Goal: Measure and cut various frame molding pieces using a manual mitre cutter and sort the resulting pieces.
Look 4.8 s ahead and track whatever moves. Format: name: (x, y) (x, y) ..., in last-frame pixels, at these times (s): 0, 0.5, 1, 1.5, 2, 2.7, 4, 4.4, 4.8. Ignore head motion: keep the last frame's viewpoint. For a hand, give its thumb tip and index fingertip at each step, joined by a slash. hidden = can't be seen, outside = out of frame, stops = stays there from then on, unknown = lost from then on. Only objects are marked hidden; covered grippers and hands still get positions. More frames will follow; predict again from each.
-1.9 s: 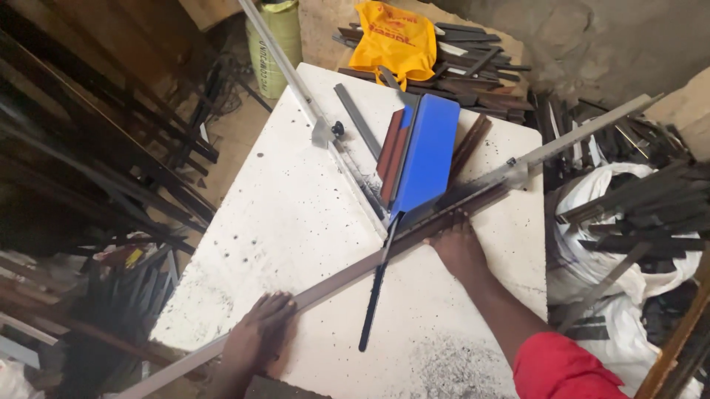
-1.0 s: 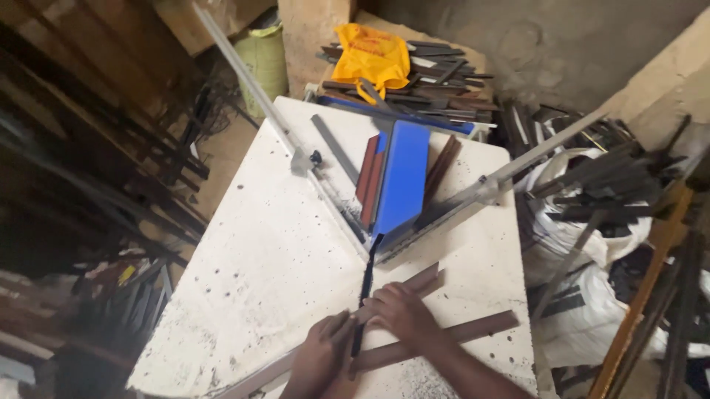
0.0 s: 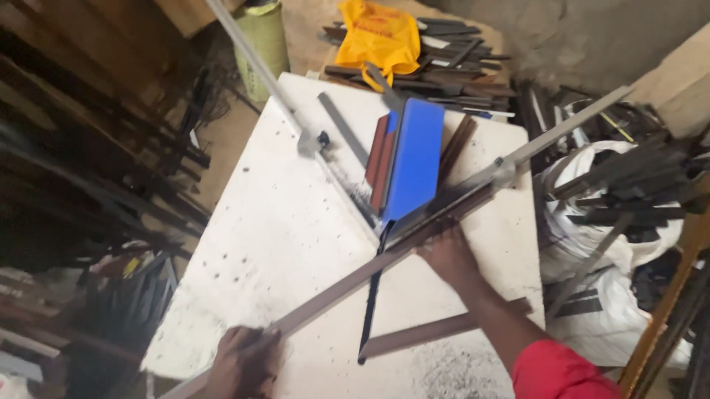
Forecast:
brown frame molding strip: (333, 294) (316, 293) (306, 312) (370, 272) (362, 274) (317, 298) (363, 276) (335, 284) (320, 291)
short brown molding piece: hidden (425, 219) (433, 321) (465, 331) stops
short brown molding piece: hidden hidden hidden hidden hidden (438, 226) (463, 307) stops
left hand: (269, 362)/(273, 336) (267, 348)/(274, 324) (311, 322)/(316, 314) unknown
right hand: (413, 251)/(432, 223) (404, 249)/(422, 210) (389, 317)/(396, 289) (419, 254)/(427, 237) (416, 251)/(426, 237) (413, 254)/(431, 231) (438, 242)/(455, 219) (432, 232)/(464, 206) (435, 243)/(450, 204)

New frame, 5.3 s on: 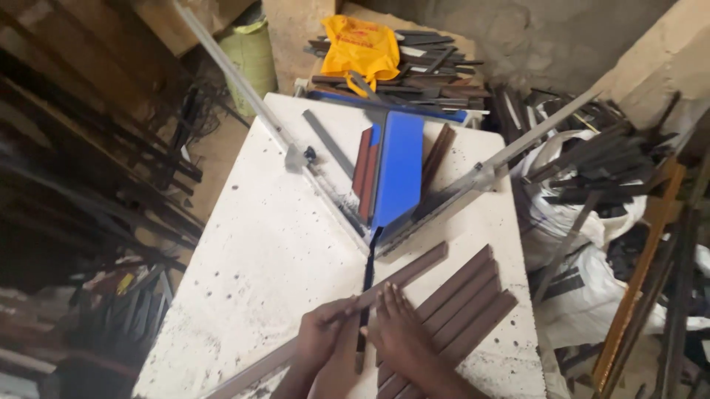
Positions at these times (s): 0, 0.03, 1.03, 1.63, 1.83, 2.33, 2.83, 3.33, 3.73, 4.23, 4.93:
brown frame molding strip: (327, 324) (328, 321) (320, 299) (274, 336) (303, 343) (356, 293) (327, 314) (311, 315) (293, 335) (349, 295) (342, 293)
short brown molding piece: hidden hidden (425, 215) (438, 283) (443, 301) stops
short brown molding piece: hidden hidden hidden hidden hidden hidden hidden (429, 229) (441, 284) stops
left hand: (342, 316)/(349, 303) (344, 314)/(351, 300) (273, 367)/(274, 334) (275, 360)/(282, 340) (323, 336)/(334, 326) (315, 353)/(321, 340) (273, 388)/(279, 346) (273, 353)/(280, 334) (300, 345)/(305, 331) (329, 321)/(331, 310) (286, 363)/(294, 330)
right hand: (368, 325)/(382, 288) (368, 322)/(383, 287) (411, 239)/(438, 206) (432, 297)/(437, 270) (405, 317)/(412, 287) (410, 267)/(429, 239) (404, 266)/(433, 227) (405, 259)/(434, 239) (415, 304)/(424, 272) (395, 268)/(416, 241) (405, 255)/(432, 226)

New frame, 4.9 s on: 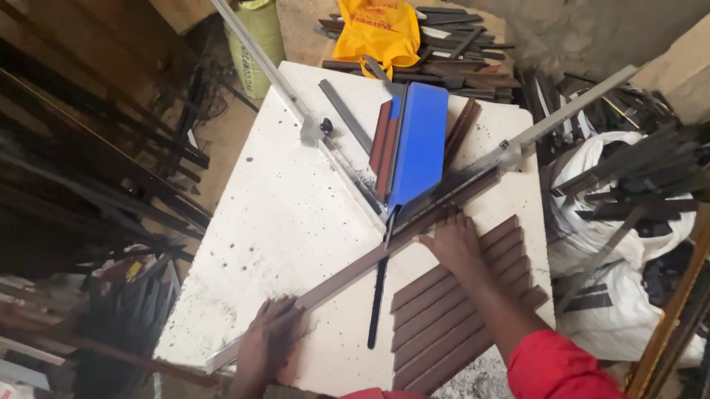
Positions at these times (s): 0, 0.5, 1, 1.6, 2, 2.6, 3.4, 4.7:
brown frame molding strip: (349, 273) (303, 299) (384, 270) (423, 226) (424, 228) (440, 214) (435, 214) (437, 242)
short brown molding piece: hidden (449, 211) (453, 266) stops
left hand: (291, 337)/(299, 305) (290, 332)/(300, 300) (363, 278)/(364, 263) (246, 316)/(248, 302) (238, 324)/(238, 304) (262, 298)/(262, 288) (258, 299)/(257, 292) (256, 310)/(257, 303)
right hand: (415, 238)/(445, 209) (421, 245)/(442, 220) (382, 295)/(396, 264) (425, 239)/(447, 213) (439, 233)/(456, 221) (439, 229)/(453, 216) (430, 231)/(460, 203) (484, 211)/(485, 212)

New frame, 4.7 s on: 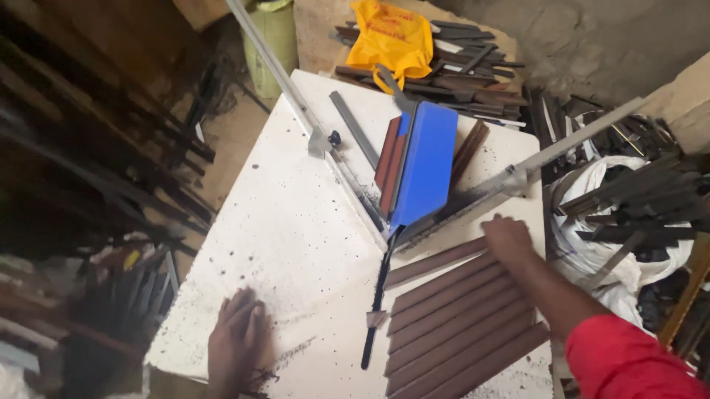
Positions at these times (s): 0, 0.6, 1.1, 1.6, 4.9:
brown frame molding strip: (442, 259) (342, 262) (347, 262) (350, 240) (154, 394)
short brown molding piece: (448, 282) (448, 282) (448, 282) (448, 282) (342, 263)
left hand: (258, 311)/(259, 304) (351, 266)/(335, 239) (349, 251)/(348, 219) (365, 251)/(347, 199) (347, 277)/(332, 223)
right hand: (491, 233)/(492, 233) (435, 323)/(437, 307) unknown

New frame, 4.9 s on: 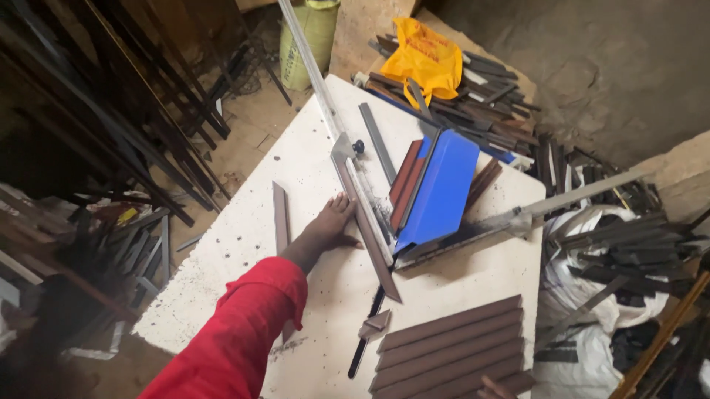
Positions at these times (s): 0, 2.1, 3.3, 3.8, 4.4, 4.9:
short brown molding piece: (447, 352) (447, 352) (416, 383) (314, 282) (331, 239) (334, 216)
short brown molding piece: (450, 323) (343, 252) (243, 299) (198, 271) stops
short brown molding piece: (367, 227) (214, 303) stops
left hand: (361, 249)/(355, 197) (349, 235)/(348, 210) (303, 288)/(303, 250) (351, 270)/(345, 243) (352, 240)/(345, 192) (354, 235)/(350, 181)
right hand: (490, 392)/(486, 380) (510, 379)/(507, 362) (496, 353)/(498, 337) (406, 338)/(407, 319) (498, 398)/(496, 381) (482, 350)/(480, 319)

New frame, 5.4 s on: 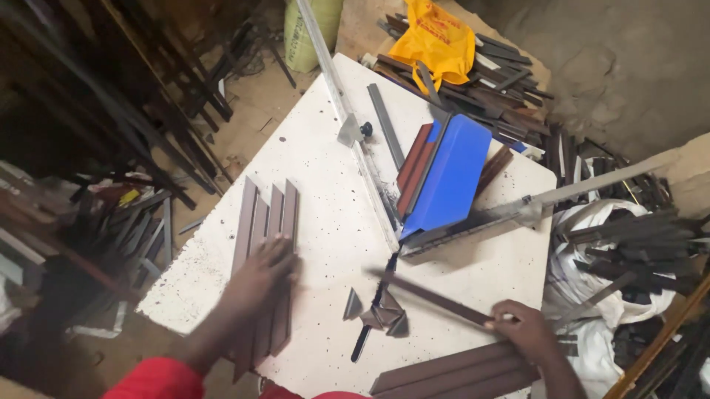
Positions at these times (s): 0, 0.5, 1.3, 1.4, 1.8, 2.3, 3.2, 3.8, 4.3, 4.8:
short brown molding piece: (460, 378) (460, 378) (460, 378) (460, 378) (460, 378) (460, 378) (460, 378) (470, 331) (364, 227) (366, 203)
short brown molding piece: (446, 367) (446, 367) (446, 367) (446, 367) (470, 351) (376, 234) (377, 187) (308, 258) (292, 245) (292, 245)
short brown molding piece: (285, 266) (305, 224) stops
short brown molding piece: (442, 301) (361, 238) (376, 196) (376, 198) (312, 251) (282, 245) stops
left hand: (298, 288)/(300, 257) (363, 246)/(362, 219) (378, 224)/(371, 178) (374, 227)/(370, 179) (329, 280)/(330, 241) (370, 255)/(370, 226) (382, 224)/(374, 176) (314, 288)/(322, 257) (372, 245)/(366, 218) (373, 237)/(364, 185)
right hand: (489, 327)/(497, 321) (467, 339)/(467, 326) (505, 359)/(507, 347) (498, 349)/(497, 320) (508, 364)/(512, 351) (444, 301)/(443, 286) (513, 373)/(514, 360) (510, 360)/(507, 337) (431, 320)/(434, 308) (510, 376)/(508, 368)

